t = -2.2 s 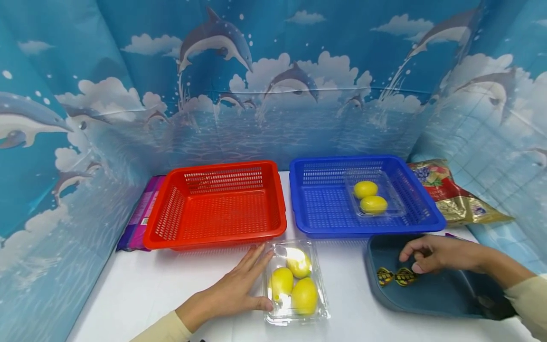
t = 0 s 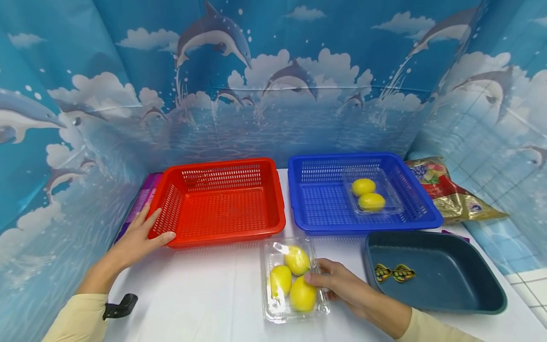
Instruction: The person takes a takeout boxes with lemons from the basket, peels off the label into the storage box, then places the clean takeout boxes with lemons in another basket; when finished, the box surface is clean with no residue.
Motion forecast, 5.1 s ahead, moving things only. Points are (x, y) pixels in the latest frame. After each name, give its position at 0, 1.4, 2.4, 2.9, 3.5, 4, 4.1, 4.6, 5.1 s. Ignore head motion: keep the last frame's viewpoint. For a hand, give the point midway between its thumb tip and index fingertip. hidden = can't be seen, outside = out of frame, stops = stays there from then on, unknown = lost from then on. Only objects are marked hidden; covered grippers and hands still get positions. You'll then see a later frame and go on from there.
clear plastic takeout box with three lemons: (294, 279) (297, 284) (312, 269) (327, 219) (333, 180) (331, 176) (329, 178) (326, 184) (322, 187)
right hand: (315, 270) (316, 269) (334, 247) (352, 204) (355, 173) (352, 170) (351, 171) (347, 177) (345, 180)

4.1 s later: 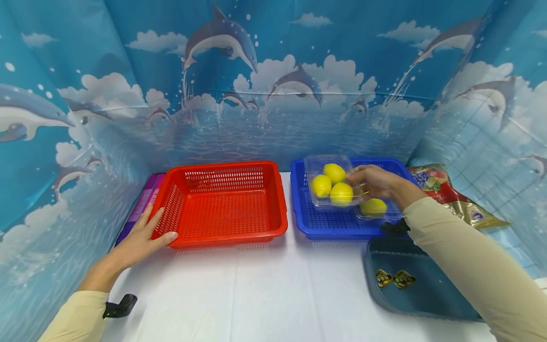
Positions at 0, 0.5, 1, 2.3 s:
clear plastic takeout box with three lemons: (332, 182) (328, 188) (324, 191) (323, 196)
right hand: (354, 176) (349, 182) (347, 184) (348, 189)

